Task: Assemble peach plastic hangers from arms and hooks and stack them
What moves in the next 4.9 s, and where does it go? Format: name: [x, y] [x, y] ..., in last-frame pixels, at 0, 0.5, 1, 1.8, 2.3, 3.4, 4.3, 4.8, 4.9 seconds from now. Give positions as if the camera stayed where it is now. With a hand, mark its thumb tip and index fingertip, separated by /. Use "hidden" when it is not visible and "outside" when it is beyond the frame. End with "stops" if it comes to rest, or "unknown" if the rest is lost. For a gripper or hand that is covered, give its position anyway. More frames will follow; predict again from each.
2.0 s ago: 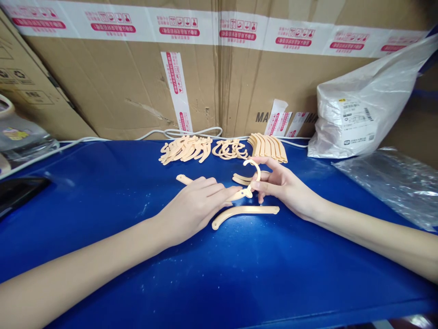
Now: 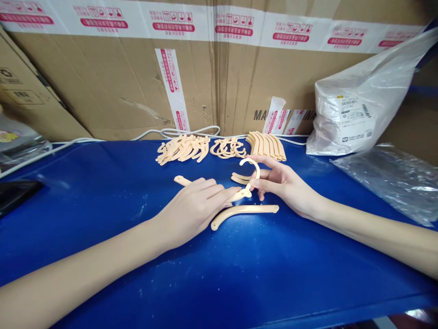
peach plastic hanger hook: [257, 172] [262, 170] [239, 175] [214, 161] [215, 165] [227, 168] [228, 165] [234, 163] [237, 164]
long peach hanger arm: [229, 198] [178, 184] [224, 187] [194, 225] [185, 222] [188, 224] [193, 222] [205, 212] [209, 209]
long peach hanger arm: [244, 209] [244, 209] [242, 209] [243, 189] [237, 193] [236, 199] [236, 204] stops
left hand: [227, 203]/[239, 192] [231, 198]/[234, 188] [224, 183]/[220, 200] [229, 183]/[228, 192] [223, 186]/[226, 182] [228, 191]/[234, 190] [229, 198]/[232, 201] [232, 193]/[237, 199] [232, 193]/[236, 205]
right hand: [251, 182]/[245, 160] [250, 181]/[251, 156] [242, 219]/[235, 191] [252, 196]/[246, 194] [245, 196]/[241, 193] [244, 199]/[249, 199] [245, 206]/[251, 205] [246, 210]/[249, 207] [246, 210]/[251, 208]

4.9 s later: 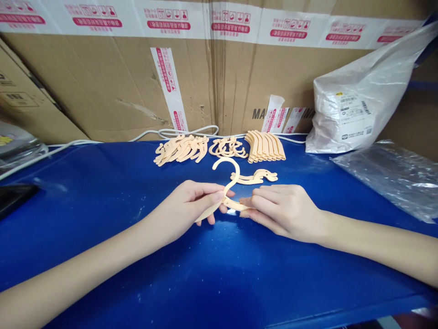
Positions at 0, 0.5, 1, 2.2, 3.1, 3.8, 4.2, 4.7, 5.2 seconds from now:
peach plastic hanger hook: [235, 164] [237, 168] [240, 170] [259, 168] [264, 175] [257, 174] [257, 171] [257, 178] [253, 175]
long peach hanger arm: [207, 213] [150, 214] [154, 199] [258, 208] [265, 194] [246, 198] [242, 214] [240, 203] [243, 200]
long peach hanger arm: [238, 207] [242, 206] [246, 194] [260, 150] [258, 166] [264, 169] [267, 164] [265, 169] [260, 166]
small peach hanger clip piece: [248, 182] [248, 182] [248, 182] [248, 182] [212, 186] [206, 179] [207, 182] [214, 195] [216, 195]
small peach hanger clip piece: [250, 177] [250, 177] [250, 177] [250, 177] [213, 182] [212, 173] [215, 177] [222, 187] [217, 187]
left hand: [230, 196]/[235, 208] [229, 203]/[225, 214] [230, 206]/[228, 199] [239, 223]/[237, 211] [197, 201]/[201, 197] [212, 184]/[206, 177] [207, 185]/[202, 190] [212, 197]/[207, 202] [213, 192]/[227, 184]
right hand: [245, 213]/[250, 210] [245, 213]/[247, 207] [246, 212]/[246, 186] [273, 169]/[266, 169] [278, 172]/[272, 176] [250, 204]/[253, 204] [250, 218]/[246, 210] [251, 209]/[242, 199] [252, 205]/[246, 199]

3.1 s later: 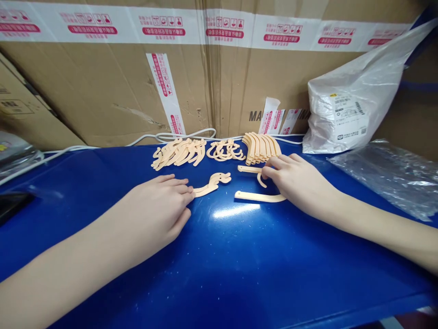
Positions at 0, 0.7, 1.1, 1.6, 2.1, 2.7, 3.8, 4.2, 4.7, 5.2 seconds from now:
peach plastic hanger hook: [259, 178] [251, 178] [251, 175] [251, 182] [247, 179] [246, 177] [242, 180] [242, 181] [241, 182] [240, 187]
long peach hanger arm: [260, 197] [241, 203] [237, 219] [235, 207] [238, 204] [237, 208] [236, 212] stops
long peach hanger arm: [253, 170] [257, 173] [261, 168] [259, 173] [254, 170] [253, 167] [248, 171] [248, 170] [247, 173] [245, 177]
small peach hanger clip piece: [205, 192] [199, 184] [200, 188] [206, 201] [207, 202] [216, 205] [213, 210] [211, 212] [213, 215] hidden
small peach hanger clip piece: [207, 187] [207, 178] [209, 182] [216, 193] [210, 193] stops
left hand: [190, 207]/[195, 203] [206, 189]/[201, 182] [201, 191]/[196, 196] [206, 202]/[201, 208] [206, 198]/[221, 189] [225, 213]/[215, 211] [225, 210]/[214, 226] [226, 221]/[207, 222] [225, 221]/[207, 217] [223, 219]/[203, 214]
right hand: [273, 175]/[267, 180] [244, 208]/[248, 208] [244, 224]/[241, 214] [246, 214]/[237, 203] [246, 210]/[241, 204] [243, 212]/[236, 202] [242, 216]/[233, 205] [242, 217]/[233, 205] [241, 217]/[231, 206] [242, 218]/[229, 207]

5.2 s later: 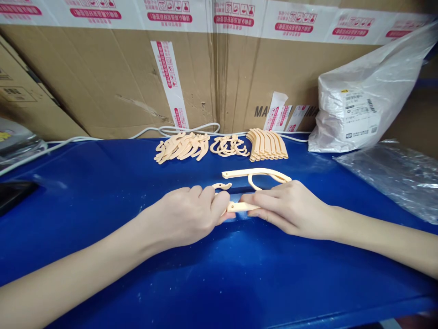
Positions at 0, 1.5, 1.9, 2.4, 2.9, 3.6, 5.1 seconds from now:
peach plastic hanger hook: [250, 181] [249, 196] [246, 186] [245, 171] [249, 163] [244, 171] [223, 189]
long peach hanger arm: [245, 207] [256, 213] [251, 211] [251, 214] [247, 214] [253, 212] [222, 172]
long peach hanger arm: [256, 171] [246, 184] [248, 176] [249, 161] [256, 157] [252, 165] [222, 207]
small peach hanger clip piece: hidden [154, 204] [153, 197] [222, 176] [235, 184] hidden [226, 178]
small peach hanger clip piece: [221, 186] [221, 186] [221, 186] [221, 186] [221, 186] [221, 186] [238, 197]
left hand: [233, 213]/[211, 208] [232, 204]/[214, 210] [233, 215]/[212, 212] [210, 216]/[228, 216] [218, 221]/[224, 220] [221, 222]/[235, 222] [218, 185]/[214, 184]
right hand: [252, 213]/[238, 201] [260, 181]/[252, 178] [262, 182]/[250, 176] [256, 170]/[254, 166] [259, 168]/[257, 162] [255, 175]/[252, 167] [251, 199]/[238, 178]

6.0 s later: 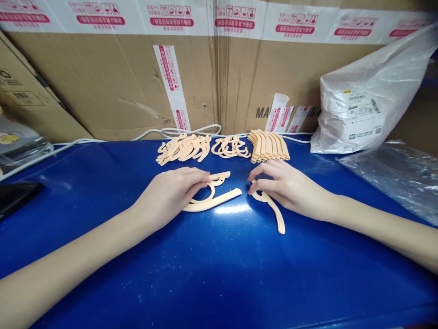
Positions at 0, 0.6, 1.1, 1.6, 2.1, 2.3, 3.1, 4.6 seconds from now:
peach plastic hanger hook: [211, 191] hidden hidden hidden hidden hidden hidden [227, 188]
long peach hanger arm: [216, 176] [218, 177] [219, 176] [226, 177] [227, 175] [228, 174] [230, 174] [235, 182]
long peach hanger arm: [214, 202] [218, 201] [224, 199] [231, 201] [231, 197] [230, 196] [232, 196] [239, 202]
small peach hanger clip piece: [270, 203] [245, 190] [257, 188] [255, 191] [256, 188] [256, 188] [257, 188] [259, 199]
left hand: [207, 182]/[211, 184] [228, 214]/[227, 195] [226, 203]/[217, 209] [230, 205]/[229, 207] [231, 202]/[227, 207] [230, 202]/[226, 206] [231, 203]/[228, 205] [233, 208]/[245, 205]
right hand: [260, 190]/[251, 195] [253, 191]/[249, 193] [253, 190]/[257, 192] [251, 192]/[251, 202] [249, 192]/[249, 202] [250, 191]/[250, 204] [249, 195]/[254, 207] [253, 205]/[262, 205]

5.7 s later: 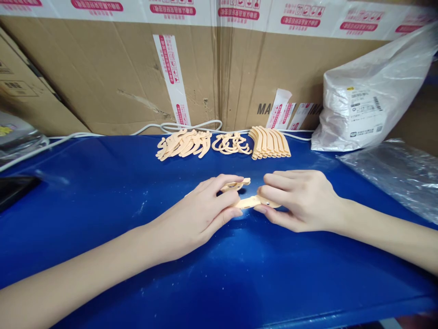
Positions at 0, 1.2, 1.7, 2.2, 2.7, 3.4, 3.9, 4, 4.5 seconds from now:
peach plastic hanger hook: hidden [220, 182] [218, 182] [229, 190] [233, 197] [235, 191] [232, 192] [223, 187] [168, 164]
long peach hanger arm: [238, 182] [222, 165] [215, 163] [230, 171] [234, 177] [245, 188] [243, 187] [234, 182] [173, 160]
long peach hanger arm: [245, 203] [228, 223] [232, 226] [232, 220] [223, 219] [243, 219] [239, 218] [230, 211] [175, 179]
small peach hanger clip piece: hidden [223, 171] [216, 170] [232, 177] [235, 185] [252, 199] [251, 196] [241, 190] [183, 166]
small peach hanger clip piece: [268, 202] [240, 197] [235, 203] [250, 211] [241, 198] [216, 204] [216, 207] [207, 203] [154, 175]
left hand: [240, 209]/[243, 215] [220, 190]/[223, 181] [218, 188]/[218, 173] [225, 197]/[233, 184] [222, 189]/[234, 186] [224, 216]/[244, 184] [237, 224]/[239, 183] [227, 214]/[231, 183] [173, 169]/[171, 160]
right hand: [259, 206]/[270, 205] [261, 217]/[252, 225] [262, 235]/[260, 231] [266, 224]/[254, 232] [257, 206]/[245, 206] [255, 232]/[238, 187] [255, 206]/[245, 171] [255, 201]/[245, 171] [258, 198]/[246, 178]

